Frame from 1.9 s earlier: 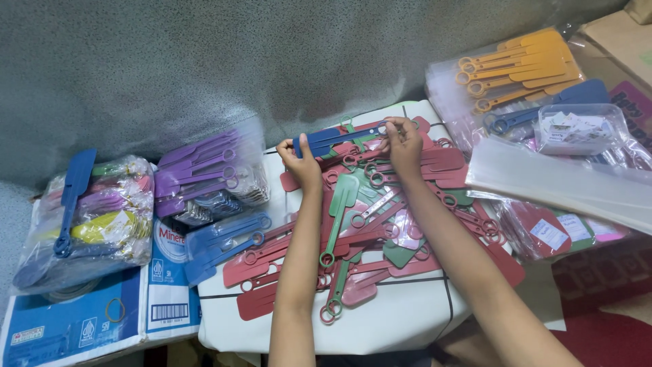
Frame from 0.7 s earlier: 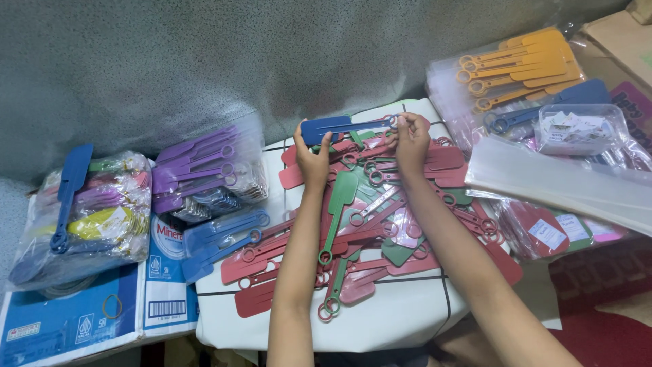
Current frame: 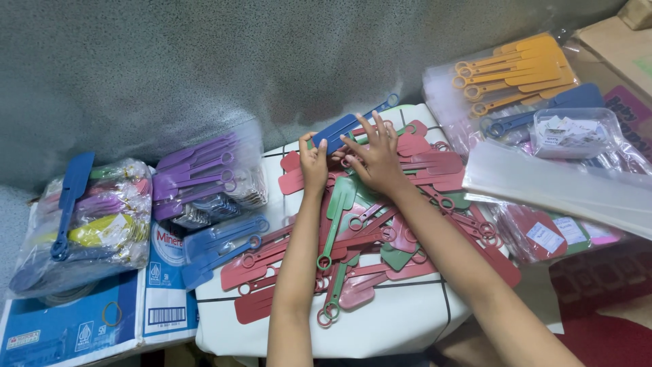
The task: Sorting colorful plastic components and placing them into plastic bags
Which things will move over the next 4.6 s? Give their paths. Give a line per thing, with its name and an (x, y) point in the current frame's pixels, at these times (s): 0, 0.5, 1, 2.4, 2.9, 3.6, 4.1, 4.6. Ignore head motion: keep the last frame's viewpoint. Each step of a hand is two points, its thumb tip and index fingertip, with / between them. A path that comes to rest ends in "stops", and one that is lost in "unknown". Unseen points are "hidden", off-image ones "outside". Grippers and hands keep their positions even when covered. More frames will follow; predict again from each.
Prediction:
bunch of dark blue plastic spatulas: (348, 124) (348, 125) (349, 130) (327, 139) (340, 134) (361, 136) (343, 136) (329, 138)
left hand: (324, 140)/(317, 132) (321, 139)/(316, 130) (318, 139)/(315, 130) (332, 138)/(280, 135) (309, 135)/(302, 137) (320, 139)/(320, 140) (296, 138)/(301, 130) (317, 136)/(282, 128)
right hand: (346, 154)/(341, 137) (354, 146)/(359, 122) (373, 134)/(400, 110) (366, 139)/(373, 135) (373, 132)/(388, 122) (385, 125)/(414, 118) (396, 125)/(395, 128) (378, 131)/(373, 136)

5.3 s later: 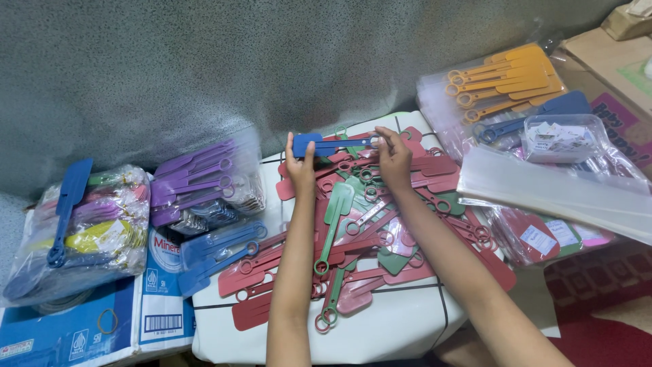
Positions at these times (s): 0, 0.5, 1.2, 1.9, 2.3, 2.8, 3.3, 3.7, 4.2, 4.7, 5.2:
bunch of dark blue plastic spatulas: (331, 145) (326, 144) (338, 140) (351, 138) (359, 142) (349, 143) (336, 141) (336, 140) (352, 145) stops
left hand: (310, 144)/(287, 134) (312, 143)/(286, 136) (282, 152)/(287, 147) (308, 145)/(307, 140) (314, 151)/(319, 142) (307, 149)/(304, 143) (334, 146)/(289, 131) (324, 143)/(293, 132) (329, 146)/(310, 138) (333, 148)/(317, 141) (334, 149)/(319, 142)
right hand: (381, 138)/(374, 128) (379, 138)/(370, 130) (391, 135)/(386, 127) (391, 135)/(401, 124) (362, 142)/(415, 117) (381, 135)/(402, 127) (385, 135)/(390, 132) (393, 133)/(390, 131) (385, 139)/(396, 129) (383, 141)/(401, 128) (383, 141)/(402, 128)

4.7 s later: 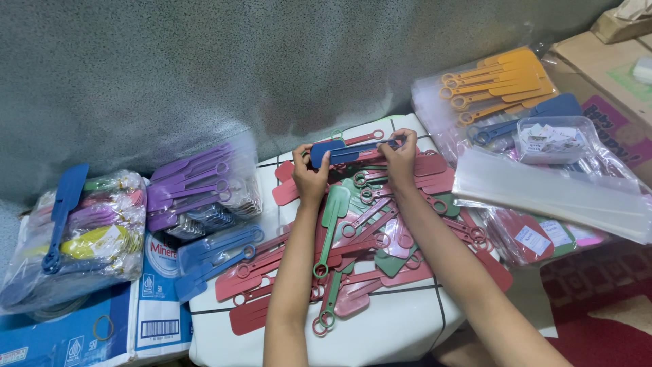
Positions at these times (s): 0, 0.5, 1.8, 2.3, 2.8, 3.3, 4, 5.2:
bunch of dark blue plastic spatulas: (349, 151) (351, 151) (332, 152) (335, 154) (330, 154) (332, 136) (328, 132) (345, 145)
left hand: (329, 152)/(313, 145) (330, 152)/(314, 146) (305, 148)/(292, 147) (294, 151)/(294, 151) (308, 146)/(304, 150) (284, 156)/(282, 153) (306, 150)/(302, 148) (321, 157)/(318, 151)
right hand: (379, 144)/(396, 132) (378, 145)/(397, 132) (375, 138)/(379, 134) (375, 138)/(378, 133) (373, 138)/(374, 135) (385, 135)/(381, 135) (383, 136)/(400, 124) (390, 133)/(399, 129)

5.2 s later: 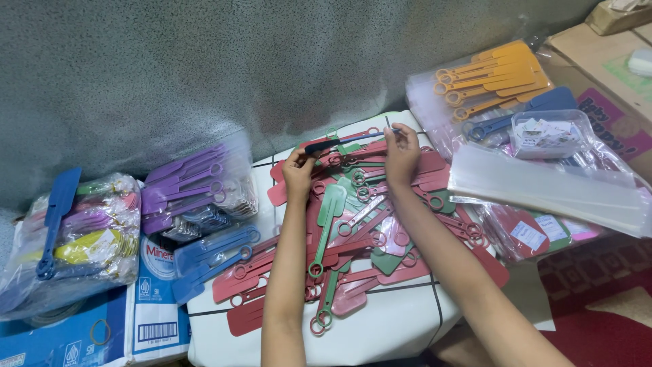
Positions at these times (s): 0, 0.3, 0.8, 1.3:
left hand: (317, 154)/(314, 148) (314, 150)/(309, 145) (306, 149)/(301, 145) (308, 152)/(303, 148)
right hand: (386, 128)/(395, 124) (392, 128)/(389, 127) (388, 130)/(388, 130) (382, 132)/(376, 139)

